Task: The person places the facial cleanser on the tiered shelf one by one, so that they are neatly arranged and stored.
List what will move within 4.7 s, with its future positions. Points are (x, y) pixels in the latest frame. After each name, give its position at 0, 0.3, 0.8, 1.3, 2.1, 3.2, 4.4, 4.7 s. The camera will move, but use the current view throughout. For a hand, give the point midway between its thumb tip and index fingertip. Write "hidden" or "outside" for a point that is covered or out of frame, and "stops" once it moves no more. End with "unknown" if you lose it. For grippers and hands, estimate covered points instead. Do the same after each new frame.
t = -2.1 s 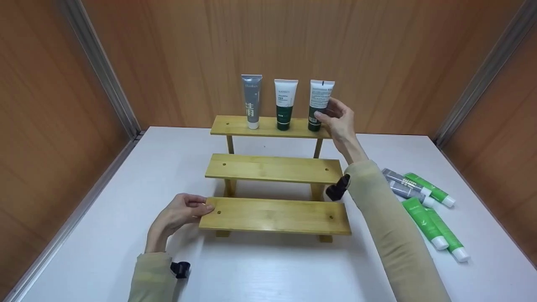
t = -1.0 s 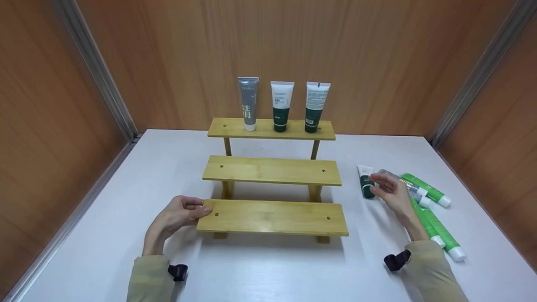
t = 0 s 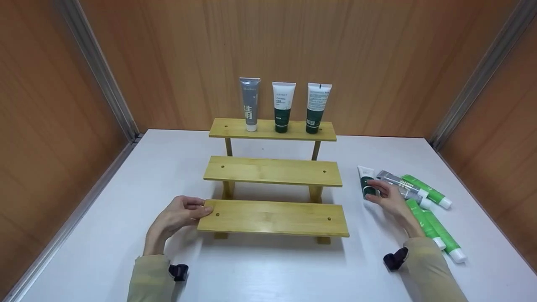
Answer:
white and dark green cleanser tube: (368, 183) (369, 184) (369, 192) (373, 201) (373, 205) (373, 204) (373, 194) (373, 192)
right hand: (363, 189) (364, 190) (369, 197) (376, 203) (374, 203) (372, 206) (372, 197) (371, 194)

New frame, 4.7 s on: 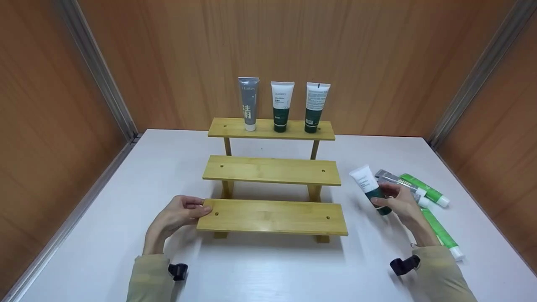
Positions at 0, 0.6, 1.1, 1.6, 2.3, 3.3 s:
white and dark green cleanser tube: (371, 190) (370, 183) (365, 177) (355, 169) (333, 151) (285, 141)
right hand: (370, 192) (365, 184) (360, 178) (349, 170) (327, 153) (281, 142)

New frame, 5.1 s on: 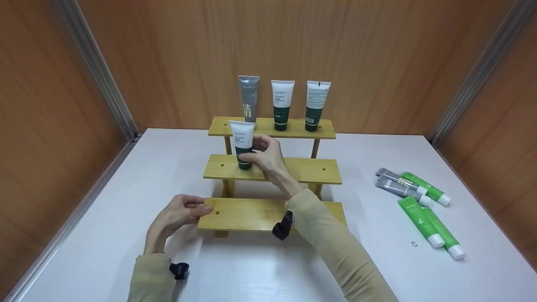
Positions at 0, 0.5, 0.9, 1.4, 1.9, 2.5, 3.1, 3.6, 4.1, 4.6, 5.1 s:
bright green tube with white cap: (421, 221) (421, 221) (421, 221) (421, 221) (421, 221) (420, 222) (415, 226) (414, 227) stops
right hand: (239, 149) (243, 149) (298, 161) (394, 195) (412, 213) (416, 215) (413, 217) (409, 221) stops

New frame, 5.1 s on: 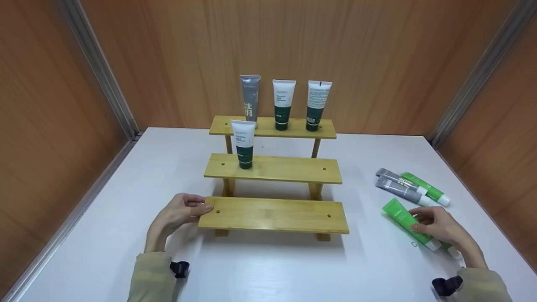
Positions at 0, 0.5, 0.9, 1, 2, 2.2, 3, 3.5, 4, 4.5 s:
bright green tube with white cap: (411, 225) (404, 212) (392, 205) (389, 203) (367, 172) (364, 165) (344, 145) (321, 143) (297, 147) (286, 147)
right hand: (407, 221) (401, 212) (389, 204) (386, 202) (362, 169) (359, 163) (339, 144) (315, 142) (292, 145) (281, 145)

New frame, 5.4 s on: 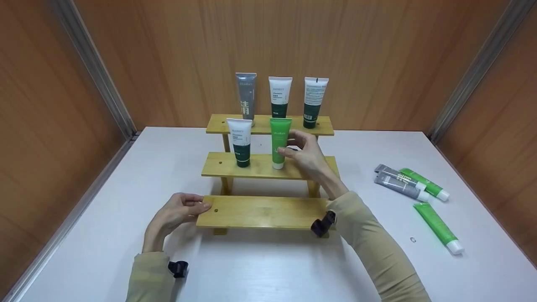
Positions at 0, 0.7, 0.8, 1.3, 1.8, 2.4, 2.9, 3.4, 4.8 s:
right hand: (274, 142) (275, 142) (275, 142) (303, 157) (362, 184) (420, 206) (425, 214) (426, 216) (427, 225)

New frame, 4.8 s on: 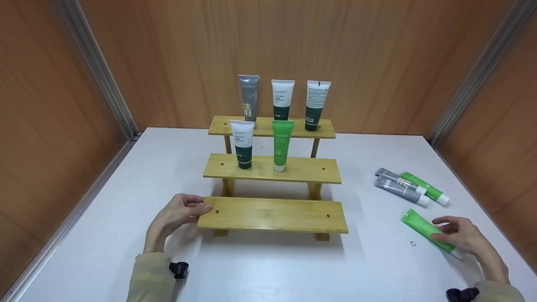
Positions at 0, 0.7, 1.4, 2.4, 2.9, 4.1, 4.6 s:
bright green tube with white cap: (432, 234) (431, 233) (427, 220) (395, 193) (377, 180) (343, 154) (332, 149)
right hand: (428, 229) (426, 229) (424, 219) (390, 192) (372, 178) (336, 152) (325, 148)

